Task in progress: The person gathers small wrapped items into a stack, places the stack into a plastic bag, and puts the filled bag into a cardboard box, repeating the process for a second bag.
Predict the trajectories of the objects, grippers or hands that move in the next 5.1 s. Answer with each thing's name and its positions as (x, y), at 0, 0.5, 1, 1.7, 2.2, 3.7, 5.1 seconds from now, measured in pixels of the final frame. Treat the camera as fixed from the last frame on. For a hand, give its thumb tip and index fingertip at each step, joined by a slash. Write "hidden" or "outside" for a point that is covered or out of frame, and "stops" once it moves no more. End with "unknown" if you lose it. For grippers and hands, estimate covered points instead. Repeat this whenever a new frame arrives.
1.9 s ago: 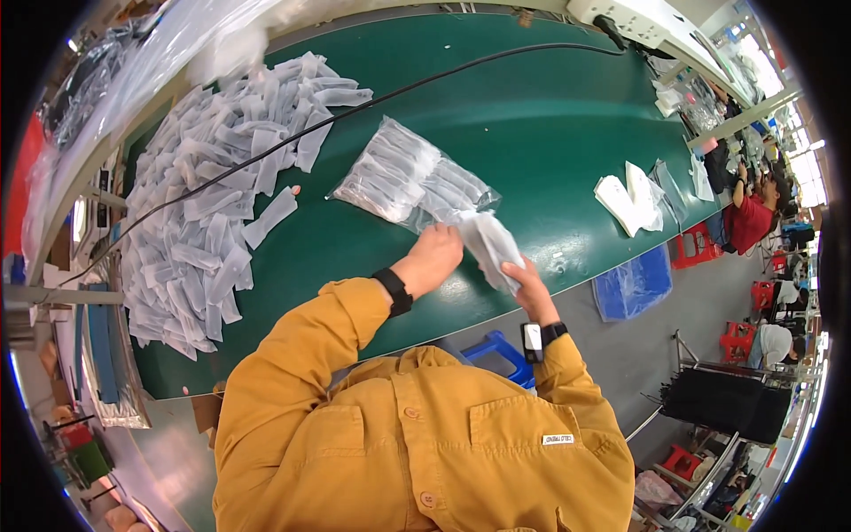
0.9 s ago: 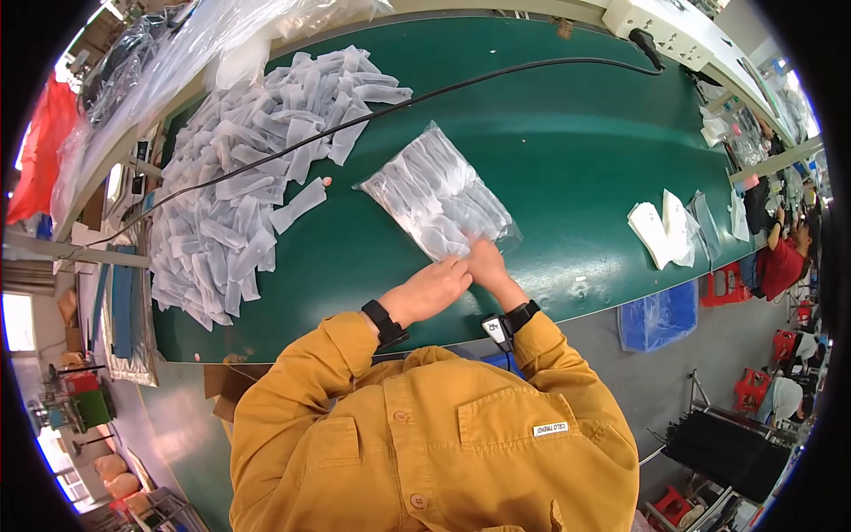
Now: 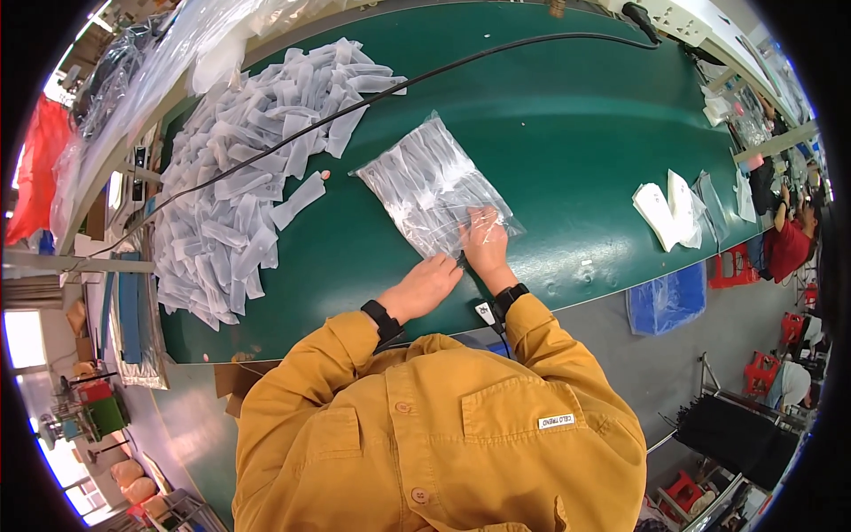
white wrapped item: (298, 199) (298, 199) (298, 199) (298, 199) (298, 199) (296, 300) hidden
left hand: (450, 284)/(451, 277) (444, 261)/(440, 219) (455, 242)/(458, 208) (449, 268)/(445, 264) (436, 260)/(431, 254) (291, 311)/(284, 306) (340, 320)/(332, 299)
right hand: (465, 224)/(470, 210) (471, 235)/(467, 217) (485, 242)/(487, 236) (461, 257)/(466, 256) (453, 257)/(458, 255) (314, 253)/(311, 247) (339, 256)/(322, 249)

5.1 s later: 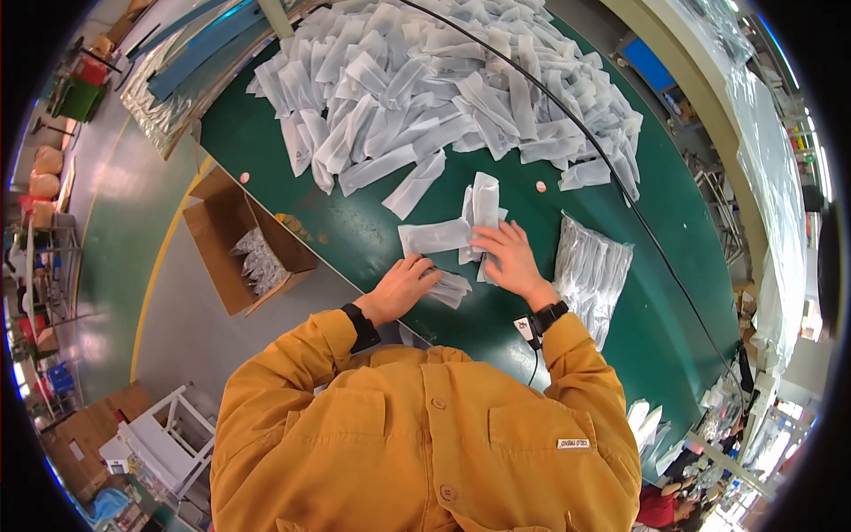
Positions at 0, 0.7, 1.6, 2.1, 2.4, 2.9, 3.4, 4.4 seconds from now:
stack of white wrapped items: (443, 285) (449, 308) (447, 314) (448, 312) (449, 313) (442, 322) (445, 321) (458, 305)
white wrapped item: (435, 237) (436, 237) (431, 238) (453, 238) (474, 270) (466, 300) (450, 301) hidden
white wrapped item: (469, 223) (473, 224) (473, 224) (473, 224) (473, 224) (473, 224) (473, 224) (481, 257)
white wrapped item: (485, 206) (507, 224) hidden hidden hidden hidden hidden hidden
left hand: (424, 292)/(441, 274) (428, 308)/(445, 300) (432, 319)/(443, 315) (432, 318)/(444, 313) (427, 317)/(445, 313) (420, 326)/(447, 307) (427, 330)/(456, 317) (434, 320)/(467, 292)
right hand: (486, 254)/(482, 233) (514, 244)/(524, 231) (452, 242)/(450, 225) (455, 257)/(456, 240) (486, 274)/(494, 255) (483, 286)/(490, 272) (461, 309)/(469, 300) (486, 274)/(498, 265)

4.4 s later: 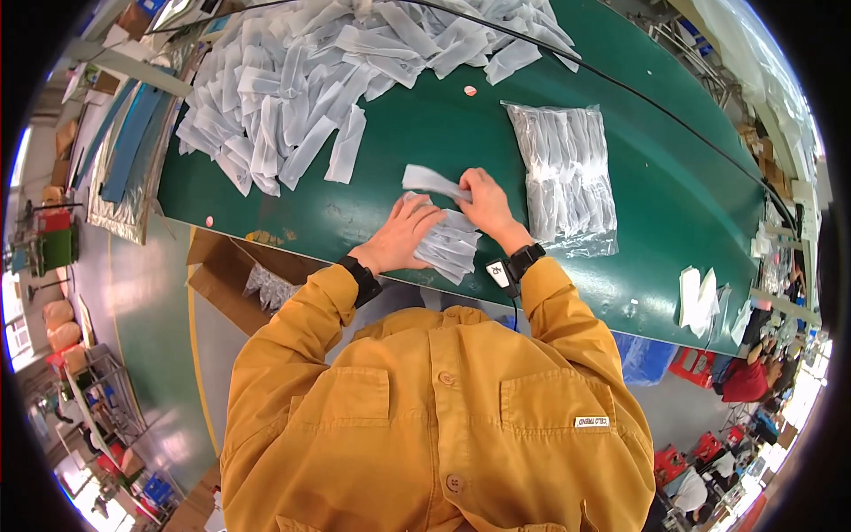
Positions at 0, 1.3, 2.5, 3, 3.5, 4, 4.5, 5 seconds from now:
stack of white wrapped items: (443, 239) (448, 239) (446, 234) (438, 236) (585, 287) hidden hidden hidden
white wrapped item: (436, 182) (456, 191) stops
white wrapped item: (346, 144) (346, 144) (346, 144) (346, 144) (346, 144) (346, 144) (348, 136) (354, 173)
left hand: (428, 265)/(445, 223) (435, 268)/(449, 208) (433, 265)/(450, 212) (433, 260)/(452, 219) (552, 251)/(562, 233) (583, 250)/(588, 244) (356, 153)/(336, 140) (346, 165)/(360, 165)
right hand: (460, 199)/(467, 185) (468, 280)/(471, 268) (449, 264)/(468, 225) (452, 262)/(450, 225) (575, 317)/(603, 289) (569, 190)/(605, 180) (539, 218)/(540, 210) (371, 158)/(352, 131)

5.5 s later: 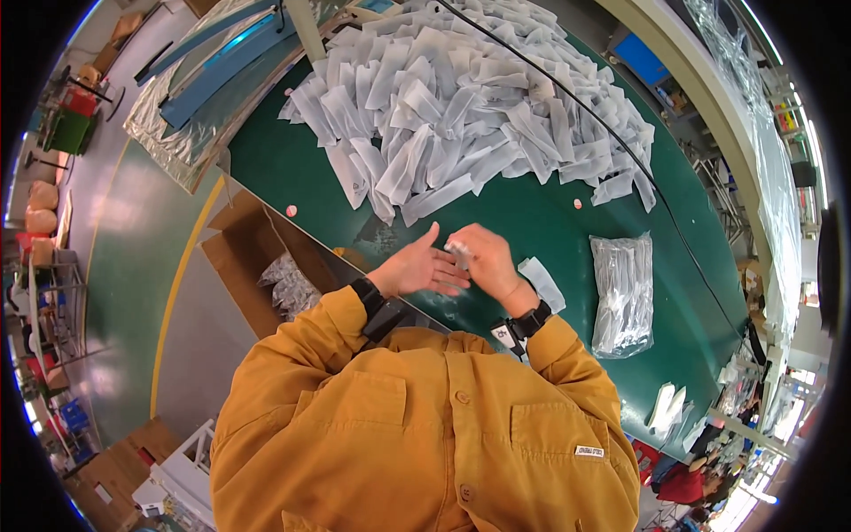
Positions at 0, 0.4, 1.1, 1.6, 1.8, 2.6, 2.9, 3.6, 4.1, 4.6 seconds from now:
stack of white wrapped items: hidden hidden hidden (460, 281) (472, 296) (463, 283) (466, 284) (472, 282) (477, 290) (481, 290)
white wrapped item: (543, 283) (543, 283) (543, 283) (538, 277) (516, 273) hidden hidden hidden hidden hidden
white wrapped item: (459, 254) (418, 265) (461, 300) hidden hidden hidden hidden hidden hidden hidden
white wrapped item: (436, 199) (430, 204) (462, 236) hidden hidden hidden hidden hidden hidden hidden
white wrapped item: hidden hidden hidden hidden hidden (475, 200) (511, 224) hidden hidden hidden
white wrapped item: hidden hidden hidden hidden hidden (459, 180) (459, 180) (456, 183) (492, 241) (488, 254)
left hand: (446, 242)/(461, 255) (423, 269)/(421, 264) (452, 305)/(458, 294) (450, 292)/(462, 282) (460, 305)/(475, 295) (450, 304)/(470, 284) (454, 308)/(479, 276) (457, 310)/(485, 282) (456, 314)/(486, 283) (460, 306)/(491, 272)
right hand: (455, 254)/(450, 245) (462, 186)/(468, 184) (484, 257)/(493, 242) (530, 289)/(542, 275) (518, 283)/(528, 276) (473, 195)/(479, 181) (496, 252)/(499, 239) (483, 185)/(485, 185) (497, 230)/(503, 215) (498, 277)/(507, 259)

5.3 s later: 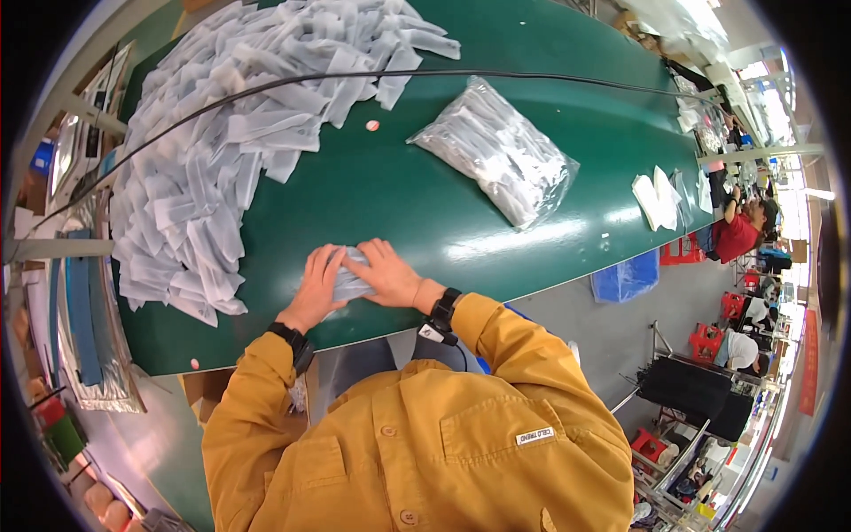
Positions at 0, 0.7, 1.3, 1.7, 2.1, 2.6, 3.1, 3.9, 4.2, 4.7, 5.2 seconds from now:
clear plastic bag of wrapped items: (496, 152) (504, 146) (513, 148) (513, 149) (507, 151) (496, 150) (509, 153) (493, 152) stops
stack of white wrapped items: (348, 274) (553, 218) (490, 182) (489, 180) hidden hidden hidden hidden hidden hidden hidden
left hand: (348, 300)/(347, 250) (512, 206)/(511, 195) (525, 207)/(526, 203) (522, 222)/(523, 219) (512, 214)/(513, 205) (500, 207)/(496, 177) (503, 208)/(501, 182) (495, 231)/(497, 228) (498, 228)/(498, 225) (494, 229)/(499, 224) (488, 225)/(490, 215)
right hand: (366, 296)/(347, 257) (571, 244)/(556, 215) (496, 209)/(497, 176) (489, 213)/(502, 171) (489, 215)/(486, 178) (504, 193)/(500, 178) (517, 218)/(519, 215) (513, 186)/(515, 192) (499, 213)/(501, 216) (480, 227)/(478, 227) (477, 189)/(459, 165)

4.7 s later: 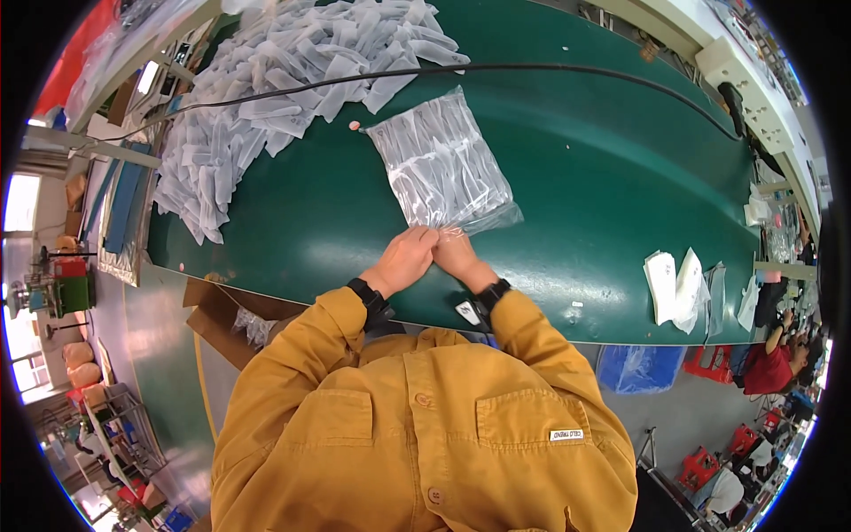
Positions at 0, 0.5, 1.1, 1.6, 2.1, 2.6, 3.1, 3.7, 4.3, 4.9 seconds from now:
clear plastic bag of wrapped items: (441, 164) (439, 166) (447, 168) (447, 164) (326, 236) (172, 372) (185, 323) (240, 312) stops
left hand: (430, 250)/(433, 245) (439, 246)/(443, 237) (431, 234)/(415, 231) (418, 231)/(408, 215) (285, 259)/(290, 240) (178, 391)/(178, 387) (184, 344)/(187, 338) (247, 330)/(249, 330) (256, 346)/(259, 349) (234, 311)/(238, 312)
right hand: (433, 245)/(433, 246) (419, 204)/(400, 175) (515, 213)/(521, 192) (525, 200)/(521, 184) (413, 188)/(391, 164) (184, 329)/(180, 335) (192, 295)/(194, 299) (249, 293)/(251, 294) (242, 330)/(244, 330) (102, 180)/(106, 175)

